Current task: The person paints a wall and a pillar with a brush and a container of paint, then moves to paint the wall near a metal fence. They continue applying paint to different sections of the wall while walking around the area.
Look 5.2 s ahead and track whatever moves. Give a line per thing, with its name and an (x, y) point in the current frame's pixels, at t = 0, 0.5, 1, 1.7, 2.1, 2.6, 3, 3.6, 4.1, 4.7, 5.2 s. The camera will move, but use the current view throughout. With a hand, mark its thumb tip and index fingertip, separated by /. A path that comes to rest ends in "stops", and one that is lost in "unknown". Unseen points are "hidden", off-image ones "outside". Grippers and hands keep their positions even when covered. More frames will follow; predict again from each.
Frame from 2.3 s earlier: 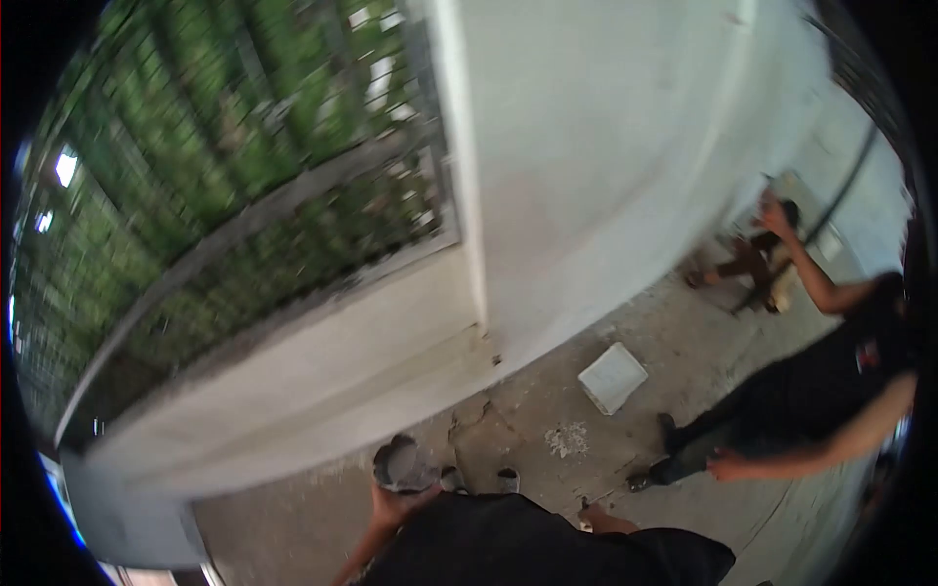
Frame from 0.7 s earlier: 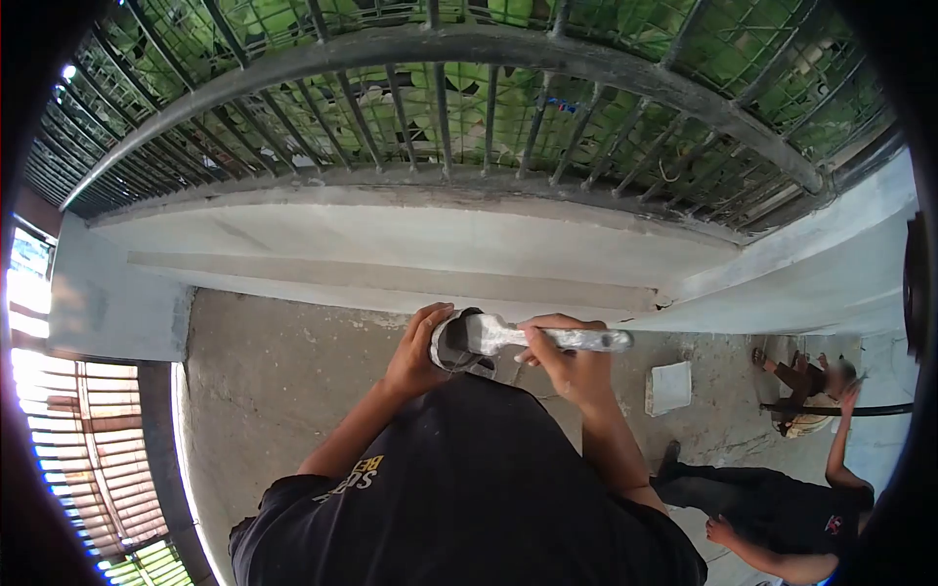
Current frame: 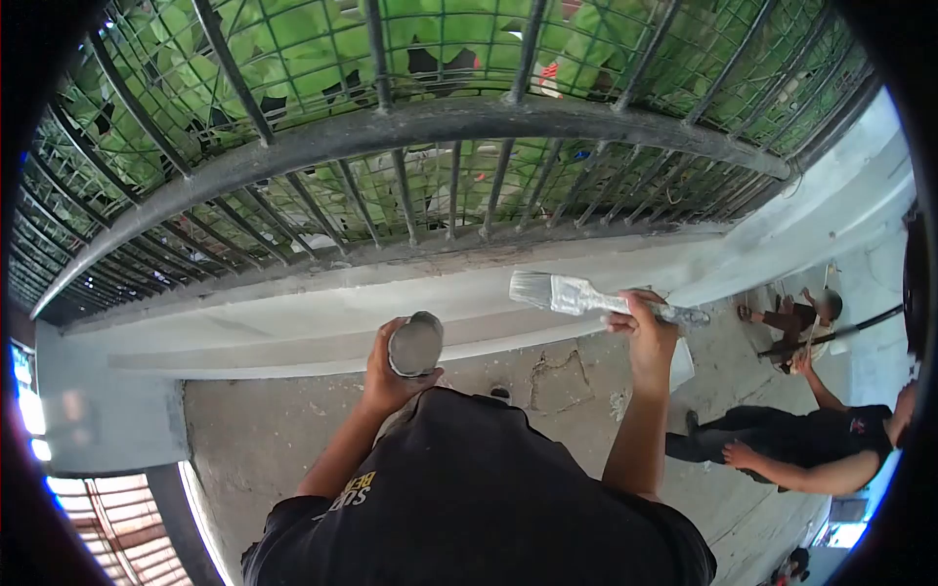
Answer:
small paint container: (416, 346) (374, 346) (334, 345) (349, 354) (341, 355) (343, 361) (339, 362) (346, 362) (396, 363) (439, 368) (469, 378)
paint brush: (601, 302) (505, 321) (486, 335) (518, 337) (576, 342) (570, 341) (519, 340) (587, 313) (652, 252) (642, 250) (734, 240)
right hand: (634, 297)/(625, 294) (528, 316)/(523, 310) (506, 337)/(502, 329) (531, 365)/(532, 347) (575, 360)/(577, 346) (565, 360)/(566, 346) (534, 365)/(532, 350) (615, 324)/(609, 314) (674, 243)/(677, 240) (648, 243)/(642, 242) (726, 239)/(725, 237)

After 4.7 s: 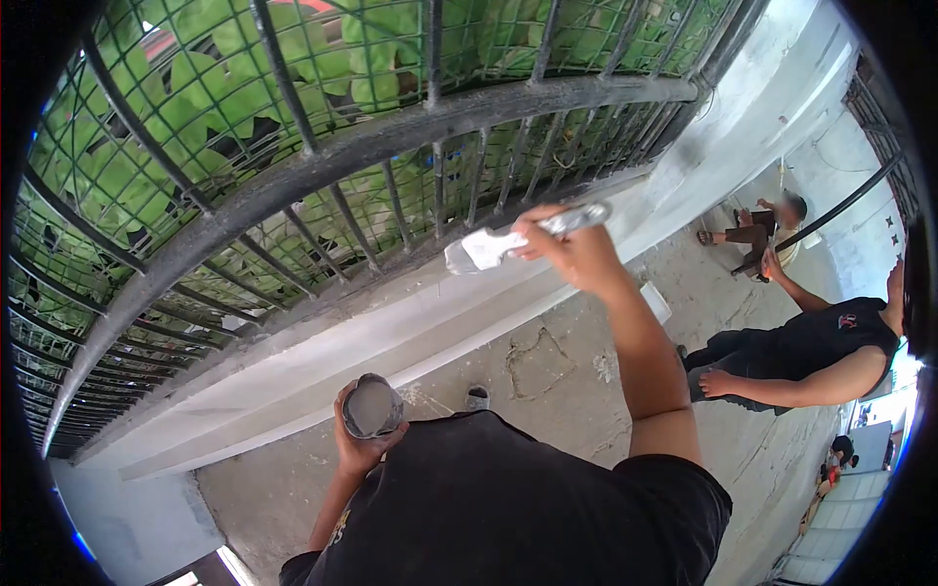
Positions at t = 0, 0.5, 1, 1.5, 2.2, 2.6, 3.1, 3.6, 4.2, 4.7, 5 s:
small paint container: (372, 407) (406, 409) (425, 402) (427, 397) (429, 393) (437, 392) (499, 380) (497, 448) (557, 578) outside outside
paint brush: (525, 237) (648, 183) (631, 197) (619, 234) (681, 206) (630, 265) (608, 365) (509, 561) outside outside outside
left hand: (407, 429)/(355, 386) (438, 426)/(389, 388) (457, 420)/(408, 380) (457, 418)/(411, 375) (458, 417)/(414, 375) (469, 414)/(425, 370) (513, 408)/(498, 352) (493, 479)/(509, 425) outside/(573, 572) outside outside
right hand: (527, 229)/(525, 228) (638, 186)/(637, 184) (643, 185)/(637, 185) (620, 237)/(618, 227) (674, 209)/(673, 205) (632, 271)/(627, 267) (610, 364)/(605, 361) (505, 555)/(507, 560) outside outside outside

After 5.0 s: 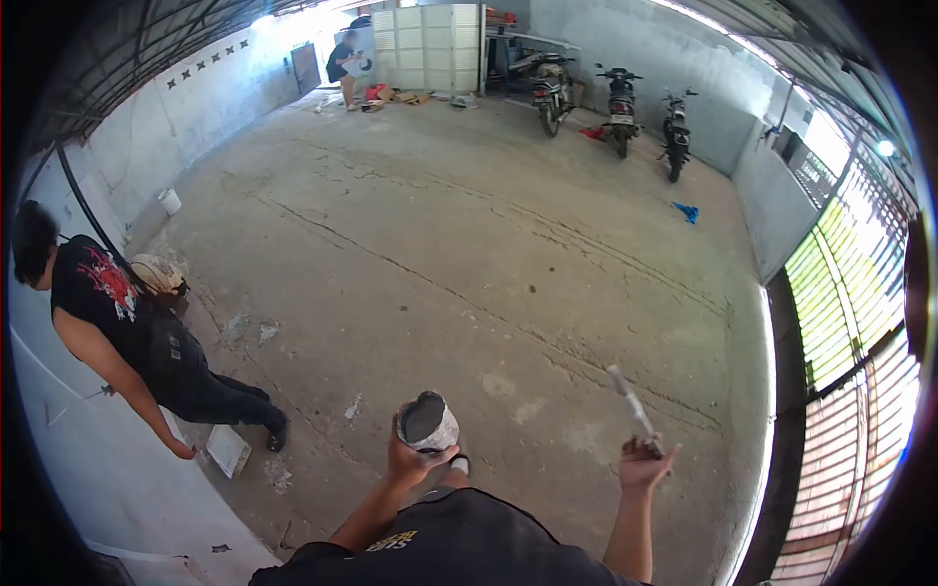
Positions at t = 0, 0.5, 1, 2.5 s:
small paint container: (428, 423) (396, 236) (500, 173) (673, 122)
paint brush: (636, 412) (672, 283) (706, 268) (756, 218)
left hand: (454, 450)/(420, 408) (416, 260)/(394, 234) (512, 186)/(499, 169) (677, 129)/(673, 121)
right hand: (677, 442)/(655, 437) (709, 328)/(684, 302) (727, 294)/(713, 277) (763, 217)/(759, 221)

